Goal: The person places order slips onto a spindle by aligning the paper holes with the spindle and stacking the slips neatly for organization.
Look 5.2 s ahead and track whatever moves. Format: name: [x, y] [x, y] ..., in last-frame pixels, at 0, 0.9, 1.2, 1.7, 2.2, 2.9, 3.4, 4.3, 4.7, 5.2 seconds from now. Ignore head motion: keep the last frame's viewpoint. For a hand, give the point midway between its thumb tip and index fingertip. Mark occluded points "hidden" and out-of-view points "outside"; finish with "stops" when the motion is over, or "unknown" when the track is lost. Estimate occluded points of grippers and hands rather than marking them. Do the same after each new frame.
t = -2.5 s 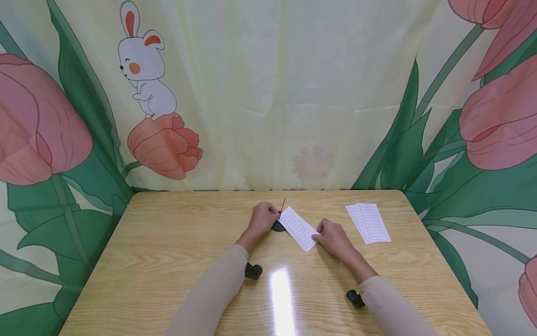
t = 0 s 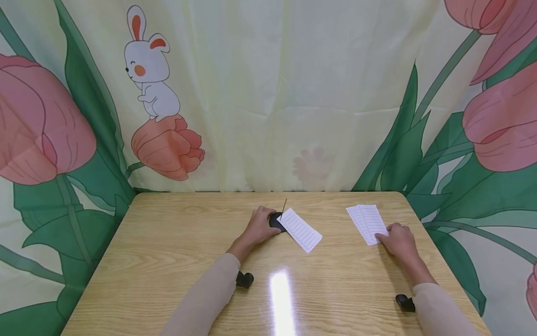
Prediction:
white lined order slip: [373, 223] [374, 220] [375, 219] [376, 214] [367, 203] [348, 192] [334, 189] [320, 193] [314, 198] [312, 202]
left hand: [281, 221] [281, 222] [281, 222] [281, 219] [279, 204] [284, 188] [295, 183] [296, 184] [293, 189] [291, 194]
right hand: [389, 234] [389, 233] [393, 228] [391, 223] [383, 213] [367, 201] [352, 198] [336, 200] [331, 205] [329, 208]

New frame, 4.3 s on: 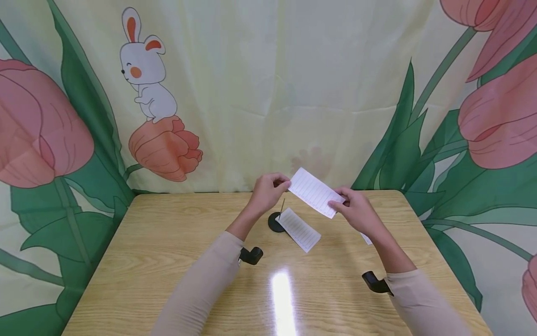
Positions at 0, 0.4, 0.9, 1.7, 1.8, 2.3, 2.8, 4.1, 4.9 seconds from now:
white lined order slip: [315, 192] [311, 198] [309, 202] [308, 204] [309, 204] [308, 206] [306, 211] [300, 224] [299, 228]
left hand: [294, 184] [290, 189] [289, 194] [289, 195] [289, 195] [287, 196] [286, 201] [281, 214] [281, 218]
right hand: [333, 200] [328, 204] [327, 208] [325, 210] [325, 210] [324, 212] [322, 217] [317, 231] [316, 235]

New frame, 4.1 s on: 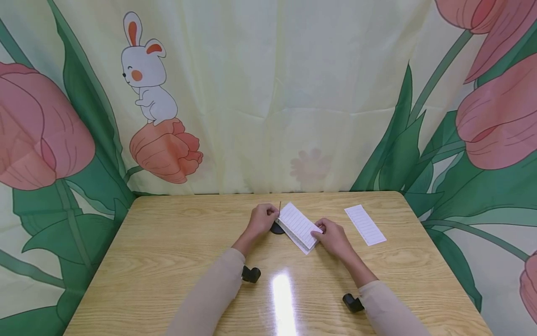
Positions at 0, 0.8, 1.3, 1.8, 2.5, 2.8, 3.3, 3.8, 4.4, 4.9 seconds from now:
right hand: [317, 232] [316, 236] [316, 235] [321, 233] [348, 230] [365, 230] [382, 232] [384, 240] [384, 237] [387, 234]

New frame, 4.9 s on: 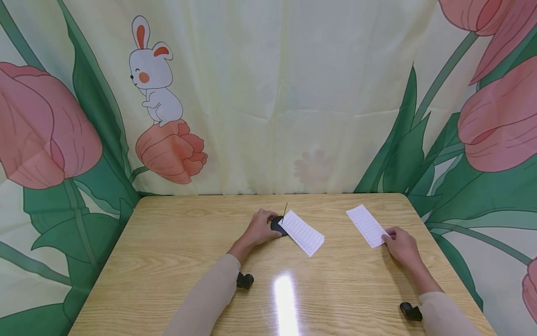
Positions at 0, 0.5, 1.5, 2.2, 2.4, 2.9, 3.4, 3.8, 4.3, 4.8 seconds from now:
white lined order slip: [368, 226] [366, 223] [357, 210] [337, 200] [332, 200] [321, 198] [317, 198] [314, 200] [312, 205] [311, 207]
left hand: [283, 226] [283, 225] [279, 212] [288, 195] [291, 193] [297, 188] [294, 188] [293, 190] [292, 196] [291, 198]
right hand: [390, 235] [391, 232] [382, 217] [362, 206] [357, 205] [346, 203] [340, 204] [337, 207] [334, 212] [333, 213]

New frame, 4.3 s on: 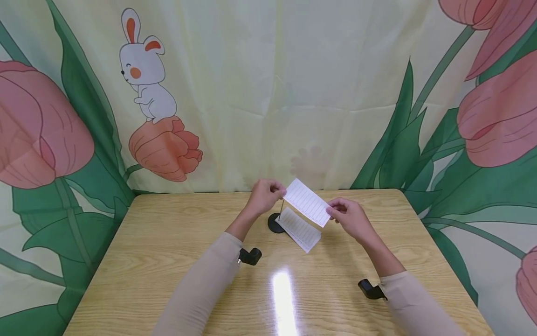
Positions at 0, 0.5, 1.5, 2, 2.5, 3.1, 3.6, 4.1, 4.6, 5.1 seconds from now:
white lined order slip: [308, 203] [307, 205] [305, 206] [305, 206] [305, 210] [302, 217] [299, 223] [298, 226] stops
left hand: [288, 193] [287, 196] [286, 196] [286, 197] [286, 199] [284, 205] [283, 210] [282, 214] stops
right hand: [330, 209] [330, 210] [328, 212] [328, 213] [327, 217] [323, 224] [319, 231] stops

